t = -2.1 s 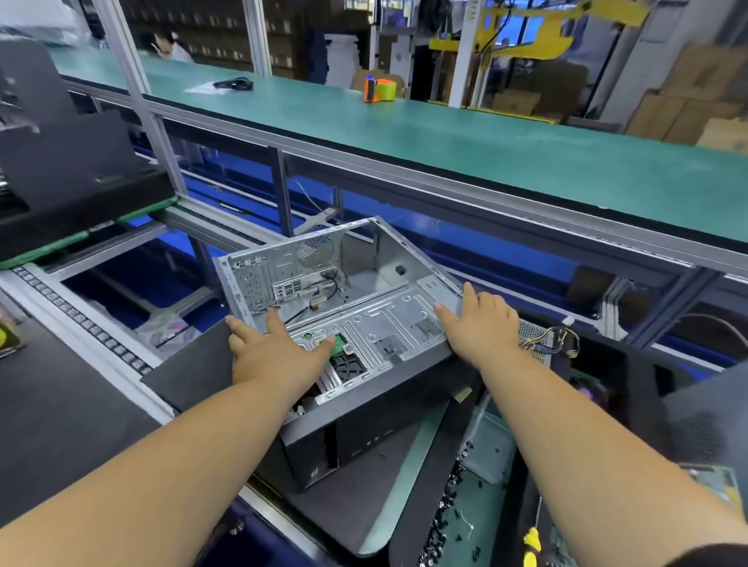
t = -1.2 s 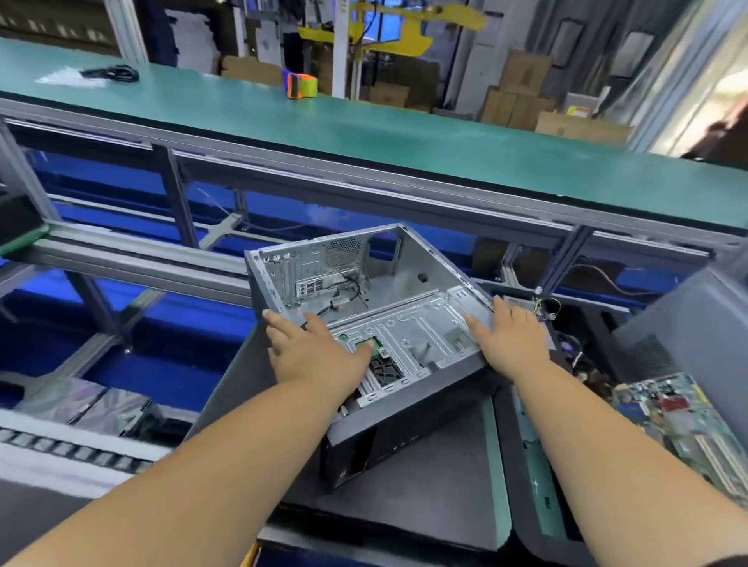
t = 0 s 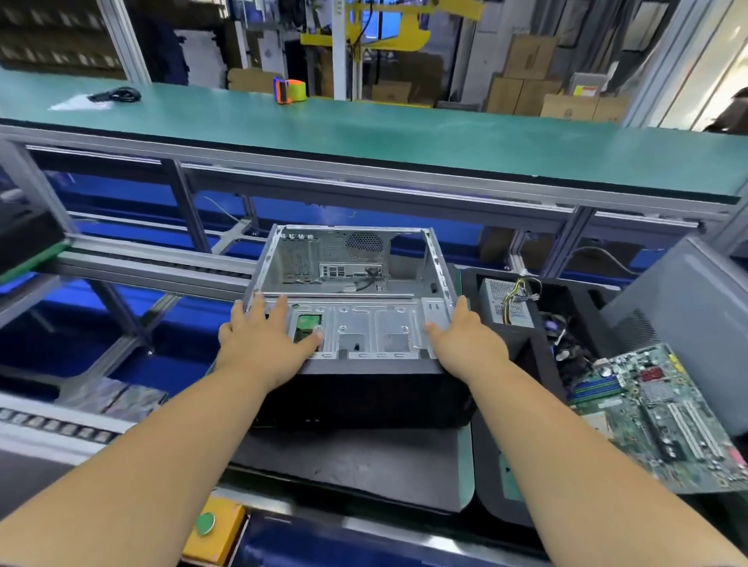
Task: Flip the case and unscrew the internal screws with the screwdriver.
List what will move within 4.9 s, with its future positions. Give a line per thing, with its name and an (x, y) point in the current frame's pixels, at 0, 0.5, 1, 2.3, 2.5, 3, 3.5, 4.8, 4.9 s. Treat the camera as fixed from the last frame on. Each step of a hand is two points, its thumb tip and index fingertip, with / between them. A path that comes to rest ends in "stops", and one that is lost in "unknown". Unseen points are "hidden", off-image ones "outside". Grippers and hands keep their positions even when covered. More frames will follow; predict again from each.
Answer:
open black computer case: (353, 325) (361, 329) (357, 330) (354, 324) (352, 322) (347, 317) (344, 311) (354, 306) (353, 306)
yellow and black screwdriver: (575, 441) (575, 441) (567, 412) (431, 294) (390, 277) (349, 248) (325, 253) (310, 252) (310, 252)
left hand: (322, 329)/(284, 293) (311, 327)/(279, 288) (449, 389)/(434, 320) (329, 312)/(329, 286) (306, 306)/(308, 287) (321, 305)/(324, 284) (326, 304)/(322, 297) stops
right hand: (430, 319)/(466, 294) (431, 329)/(469, 312) (561, 426)/(574, 418) (441, 295)/(447, 292) (399, 280)/(403, 277) (355, 239)/(355, 242) (323, 241)/(331, 248) (313, 218)/(308, 235) (310, 221)/(308, 237)

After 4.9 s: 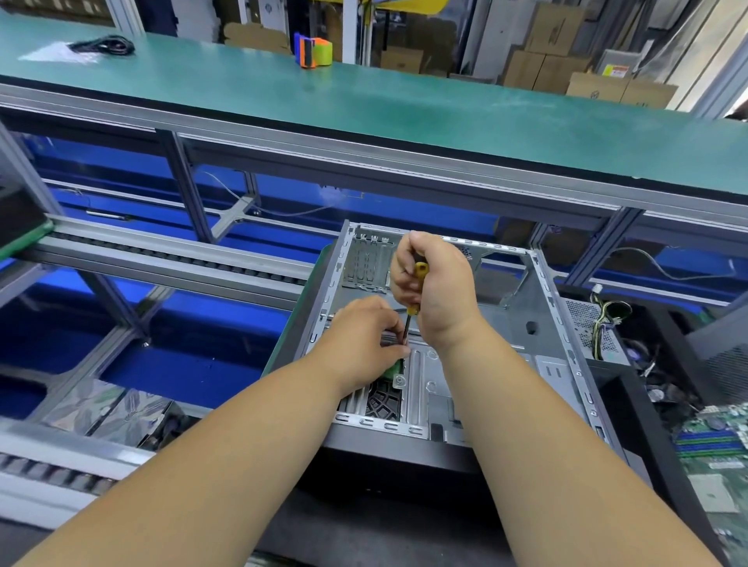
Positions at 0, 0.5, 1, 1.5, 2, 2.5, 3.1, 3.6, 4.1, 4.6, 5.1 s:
right hand: (407, 245)/(414, 272) (403, 243)/(402, 258) (399, 242)/(392, 257) (417, 251)/(421, 263) (392, 252)/(392, 276) (425, 237)/(430, 272) (412, 245)/(428, 274) (427, 234)/(406, 253) (429, 232)/(422, 275) (430, 235)/(423, 255) (417, 236)/(405, 266)

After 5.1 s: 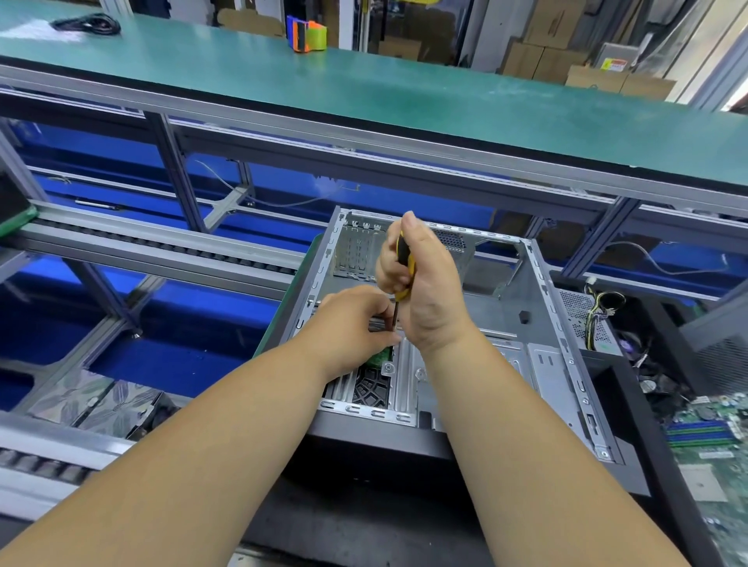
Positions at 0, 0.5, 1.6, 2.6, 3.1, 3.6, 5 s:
right hand: (406, 216)/(393, 248) (429, 213)/(407, 238) (397, 221)/(402, 238) (413, 207)/(404, 234) (429, 211)/(405, 236) (409, 198)/(386, 239) (439, 211)/(397, 234)

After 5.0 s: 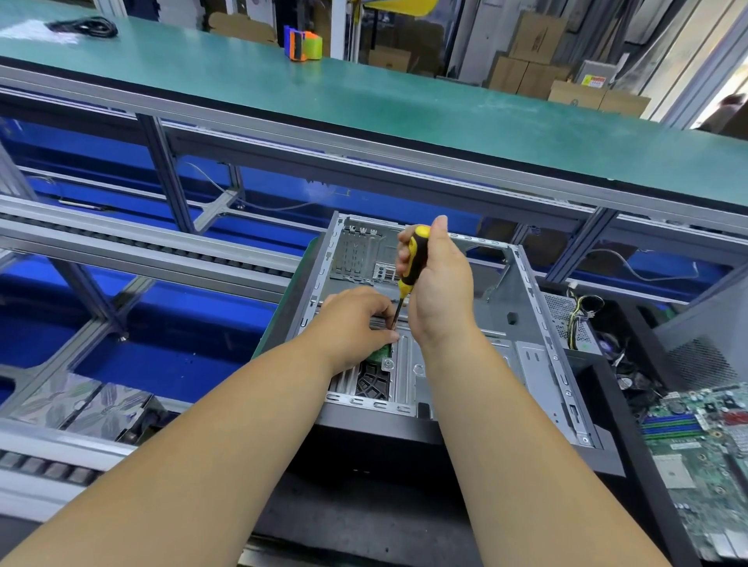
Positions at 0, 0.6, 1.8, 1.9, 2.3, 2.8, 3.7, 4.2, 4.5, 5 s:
right hand: (437, 218)/(399, 239) (411, 222)/(398, 244) (410, 214)/(405, 239) (426, 213)/(405, 236) (430, 210)/(405, 243) (410, 219)/(392, 241) (425, 206)/(401, 244) (432, 217)/(392, 238) (417, 217)/(412, 244) (418, 220)/(387, 233)

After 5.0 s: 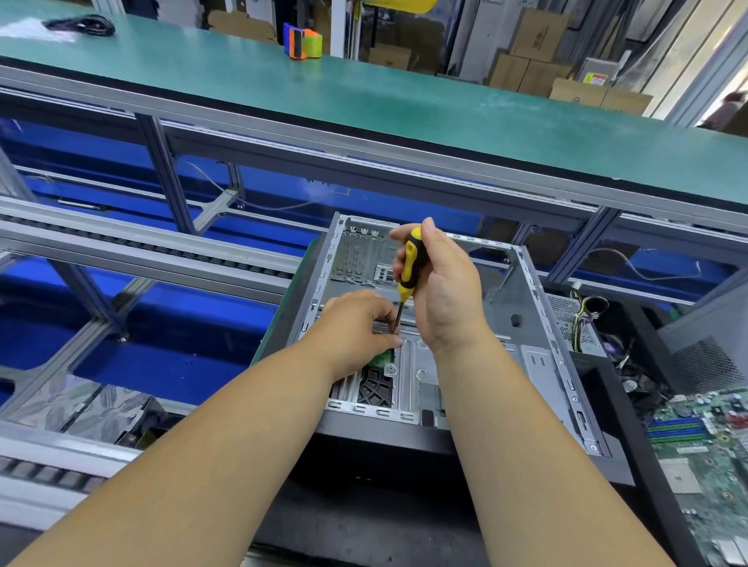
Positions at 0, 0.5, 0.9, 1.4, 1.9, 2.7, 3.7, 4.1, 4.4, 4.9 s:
open black computer case: (436, 347) (435, 347) (438, 348) (437, 347) (435, 346) (438, 351) (440, 365) stops
yellow and black screwdriver: (407, 281) (403, 282) (415, 282) (406, 280) (412, 282) (422, 279) (584, 294) outside outside (674, 444)
left hand: (406, 337)/(396, 332) (404, 336)/(396, 331) (406, 336)/(396, 329) (405, 336)/(398, 332) (397, 343)/(398, 331) (403, 336)/(396, 328) (528, 330)/(534, 328) (661, 407)/(688, 405) (704, 478)/(733, 438) (647, 431)/(668, 398)
right hand: (421, 222)/(389, 236) (420, 216)/(393, 241) (430, 225)/(407, 245) (421, 225)/(395, 241) (423, 224)/(419, 251) (458, 216)/(410, 247) (565, 324)/(559, 298) (691, 409)/(685, 403) (695, 457)/(716, 465) (673, 469)/(678, 454)

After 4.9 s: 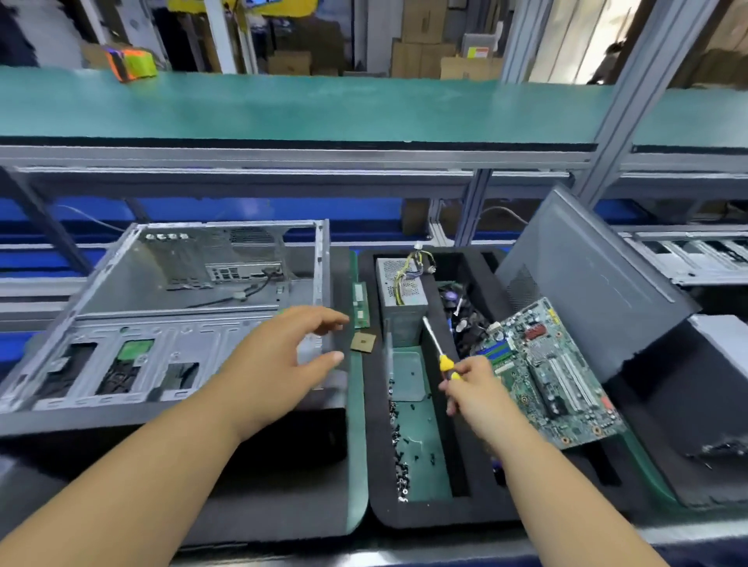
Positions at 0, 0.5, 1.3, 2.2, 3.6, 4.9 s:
open black computer case: (187, 348) (192, 350) (200, 338) (196, 339) (207, 336) (206, 338)
yellow and black screwdriver: (446, 365) (274, 296) (115, 323) (87, 311) (87, 309) (77, 300)
left hand: (336, 356)/(349, 323) (131, 367)/(133, 333) (128, 366)/(141, 348) (139, 363)/(127, 357) (145, 353)/(140, 353) (145, 354)/(145, 348)
right hand: (447, 386)/(451, 373) (291, 308)/(289, 298) (113, 299)/(128, 312) (83, 298)/(81, 301) (84, 245)/(81, 274) (77, 239)/(55, 260)

